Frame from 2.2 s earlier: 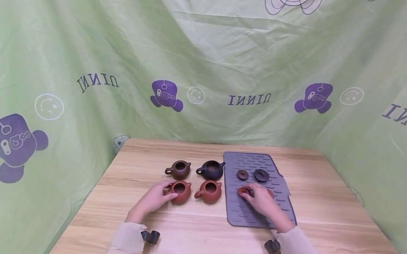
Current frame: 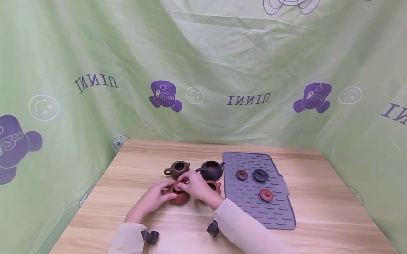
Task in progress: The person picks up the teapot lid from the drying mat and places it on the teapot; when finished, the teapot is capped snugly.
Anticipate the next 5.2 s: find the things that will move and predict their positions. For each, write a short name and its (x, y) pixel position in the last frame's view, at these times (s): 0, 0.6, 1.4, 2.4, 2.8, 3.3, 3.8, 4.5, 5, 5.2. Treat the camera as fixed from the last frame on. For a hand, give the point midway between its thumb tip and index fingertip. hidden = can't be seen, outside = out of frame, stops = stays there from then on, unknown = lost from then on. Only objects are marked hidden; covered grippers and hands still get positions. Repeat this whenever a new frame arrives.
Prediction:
red clay teapot lid: (266, 195) (266, 195) (266, 195) (265, 193) (266, 194) (266, 193) (252, 186) (222, 183) (210, 187) (209, 188)
left hand: (177, 190) (177, 190) (191, 180) (208, 188) stops
right hand: (177, 185) (176, 188) (227, 178) (267, 191) (266, 195) (267, 195) (253, 186) (222, 183) (210, 186) (209, 187)

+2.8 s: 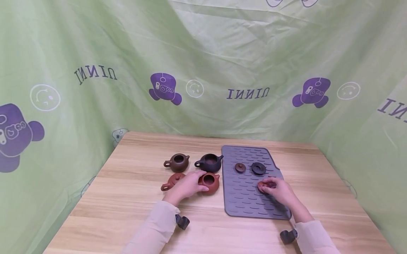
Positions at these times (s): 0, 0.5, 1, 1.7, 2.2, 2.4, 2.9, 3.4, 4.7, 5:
red clay teapot lid: (264, 186) (264, 186) (251, 179) (221, 176) (210, 179) stops
brown clay teapot lid: (240, 167) (240, 167) (240, 167) (240, 167) (240, 167) (240, 167) (240, 167) (240, 167) (240, 168) (234, 161)
left hand: (208, 182) (208, 181) (208, 182) (207, 182) (207, 183) (207, 183) (207, 181) (183, 159) (176, 163) (176, 162)
right hand: (263, 187) (265, 187) (251, 179) (221, 176) (210, 178) (208, 180) (208, 179) (236, 163) (240, 168) (234, 161)

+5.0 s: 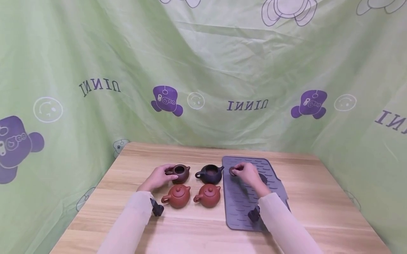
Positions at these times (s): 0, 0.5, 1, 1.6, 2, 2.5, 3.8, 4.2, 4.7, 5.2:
brown clay teapot lid: (234, 171) (209, 161) (186, 166) (179, 169) stops
black teapot lid: (263, 179) (263, 179) (263, 179) (263, 179) (263, 179) (263, 179) (258, 179) (258, 179) (258, 179) (246, 171)
left hand: (177, 172) (177, 172) (177, 172) (176, 172) (177, 172) (179, 166) (205, 172) stops
right hand: (234, 171) (208, 161) (185, 165) (177, 169) (177, 168) (198, 160) (257, 174) (260, 178) (261, 178) (248, 171)

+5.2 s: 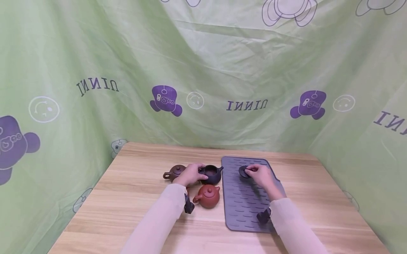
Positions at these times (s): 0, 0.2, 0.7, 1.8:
black teapot lid: (246, 171) (238, 169) (222, 167) (210, 171)
right hand: (247, 171) (239, 169) (222, 166) (211, 169)

